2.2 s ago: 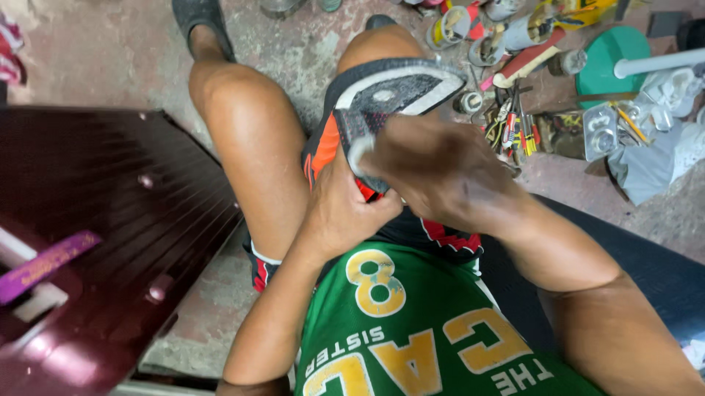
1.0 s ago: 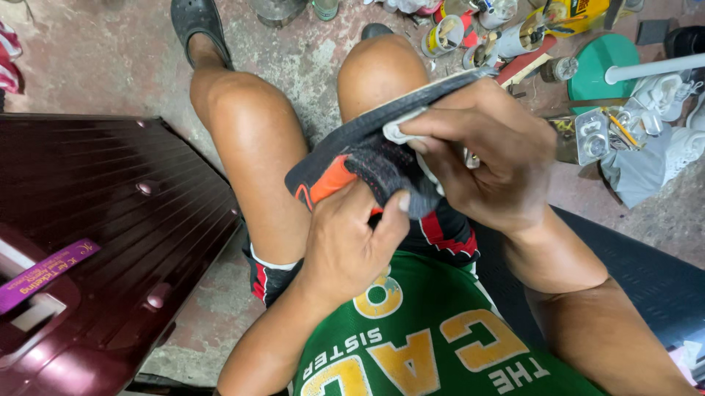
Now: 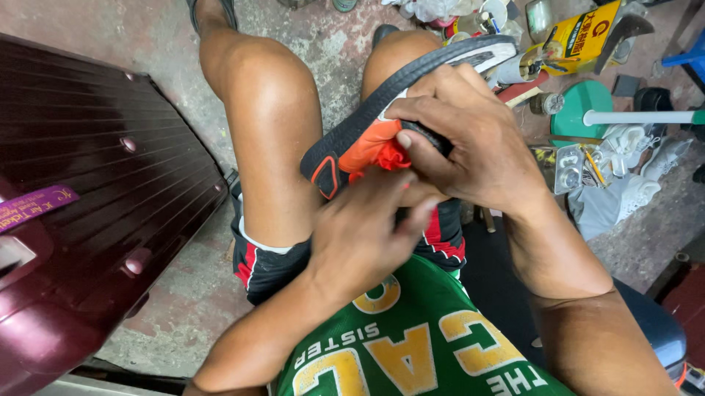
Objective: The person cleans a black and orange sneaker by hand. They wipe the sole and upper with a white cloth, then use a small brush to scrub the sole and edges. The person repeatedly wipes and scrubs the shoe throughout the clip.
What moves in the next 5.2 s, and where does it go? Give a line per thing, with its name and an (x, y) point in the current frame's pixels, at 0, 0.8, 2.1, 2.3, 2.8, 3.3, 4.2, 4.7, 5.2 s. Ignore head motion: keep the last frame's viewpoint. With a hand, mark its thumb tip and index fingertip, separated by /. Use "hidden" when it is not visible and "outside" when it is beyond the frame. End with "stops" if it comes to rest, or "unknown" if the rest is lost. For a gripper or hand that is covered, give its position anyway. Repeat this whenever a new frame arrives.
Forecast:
black and orange sneaker: (380, 130) (382, 145) (416, 138) (418, 132) (403, 129) stops
white cloth: (391, 111) (395, 126) (452, 108) (465, 95) (425, 85) (417, 72) (407, 91) (411, 85) (419, 90)
left hand: (422, 191)/(408, 166) (377, 160)/(383, 147) (414, 138)/(389, 105) (405, 148)/(397, 95) (380, 128)/(382, 89) (390, 117)/(366, 92) (392, 135)/(378, 90) (385, 145)/(373, 81) (384, 142)/(369, 84)
right hand: (406, 143)/(393, 113) (399, 134)/(405, 129) (427, 110)/(441, 108) (434, 95)/(448, 95) (422, 97)/(439, 100) (408, 100)/(415, 96) (416, 112)/(416, 101) (422, 97)/(427, 91) (418, 96)/(425, 90)

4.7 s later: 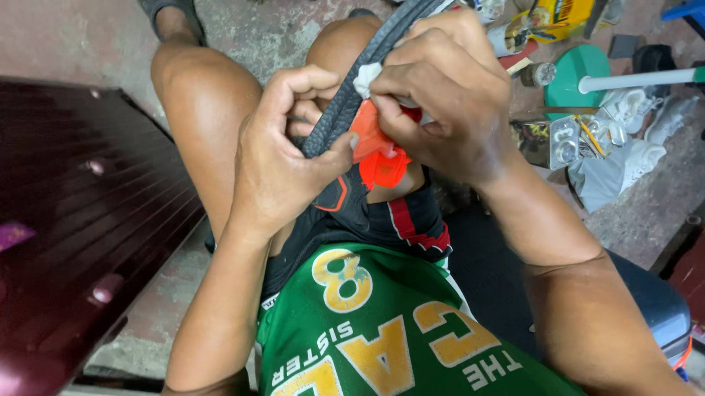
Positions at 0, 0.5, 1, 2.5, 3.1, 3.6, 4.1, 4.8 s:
black and orange sneaker: (369, 123) (367, 126) (369, 133) (368, 116) (372, 121) (372, 123) (372, 120) (382, 116)
white cloth: (369, 79) (378, 84) (356, 88) (359, 71) (374, 90) (377, 92) (375, 87) (446, 64)
left hand: (353, 142)/(331, 77) (352, 139)/(328, 81) (356, 137)/(335, 88) (365, 172)/(347, 120) (373, 193)/(358, 128) (367, 197)/(360, 134) (365, 188)/(355, 129) (339, 190)/(348, 135)
right hand: (384, 91)/(384, 85) (379, 89)/(383, 84) (370, 106)/(367, 88) (386, 82)/(372, 77) (379, 109)/(370, 98) (393, 95)/(380, 88) (389, 89)/(381, 87) (459, 83)/(453, 75)

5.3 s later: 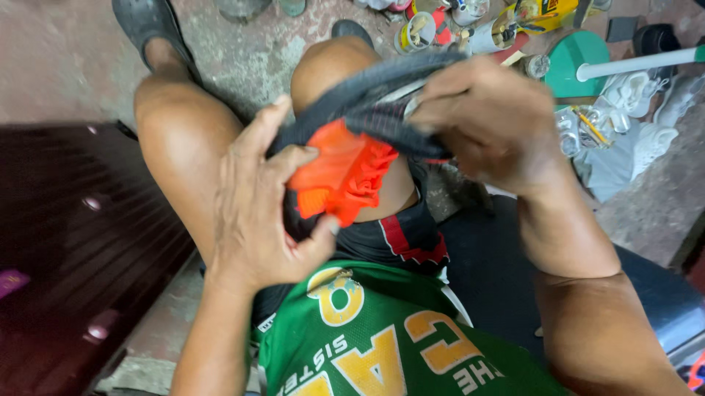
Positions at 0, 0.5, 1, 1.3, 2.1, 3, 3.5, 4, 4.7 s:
black and orange sneaker: (352, 143) (336, 150) (252, 154) (219, 152) (208, 145) (238, 154) (218, 167) (189, 152) (246, 189)
white cloth: (416, 106) (521, 128) hidden hidden hidden hidden hidden (435, 126) (425, 105)
left hand: (330, 208)/(305, 144) (309, 142)/(315, 134) (236, 105)/(218, 106) (191, 68)/(189, 81) (219, 20)/(221, 20) (226, 43)/(245, 27) (144, 112)/(195, 78) (139, 79)/(193, 32) (222, 86)/(281, 102)
right hand: (429, 113)/(422, 115) (512, 94)/(515, 90) (429, 162)/(428, 163) (401, 185)/(401, 187) (365, 201)/(364, 203) (380, 188)/(379, 191) (387, 184)/(387, 188) (447, 123)/(456, 113) (427, 142)/(445, 130)

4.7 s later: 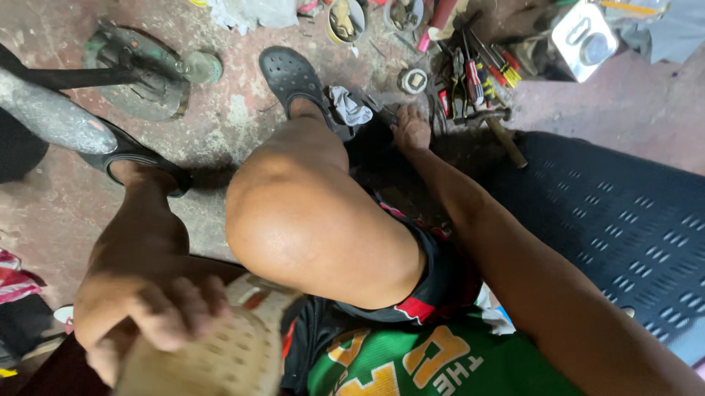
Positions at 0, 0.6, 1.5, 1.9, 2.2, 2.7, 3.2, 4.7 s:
black and orange sneaker: (215, 346) (366, 360) (347, 384) stops
metal scissors: (383, 110) (394, 95) (342, 49) (329, 47) (296, 52) (299, 50) (266, 83) (272, 70)
left hand: (96, 380)/(144, 364) (374, 373)/(389, 334) (275, 253)/(257, 246) (240, 271)/(231, 255) (199, 286)/(212, 254) (228, 281)/(215, 256) (169, 320)/(200, 279) (194, 276)/(180, 265)
right hand: (385, 121)/(396, 97) (395, 108)/(385, 95) (301, 238)/(273, 209) (275, 252)/(244, 232) (254, 295)/(224, 255) (270, 268)/(224, 259) (254, 293)/(201, 282) (258, 265)/(212, 222)

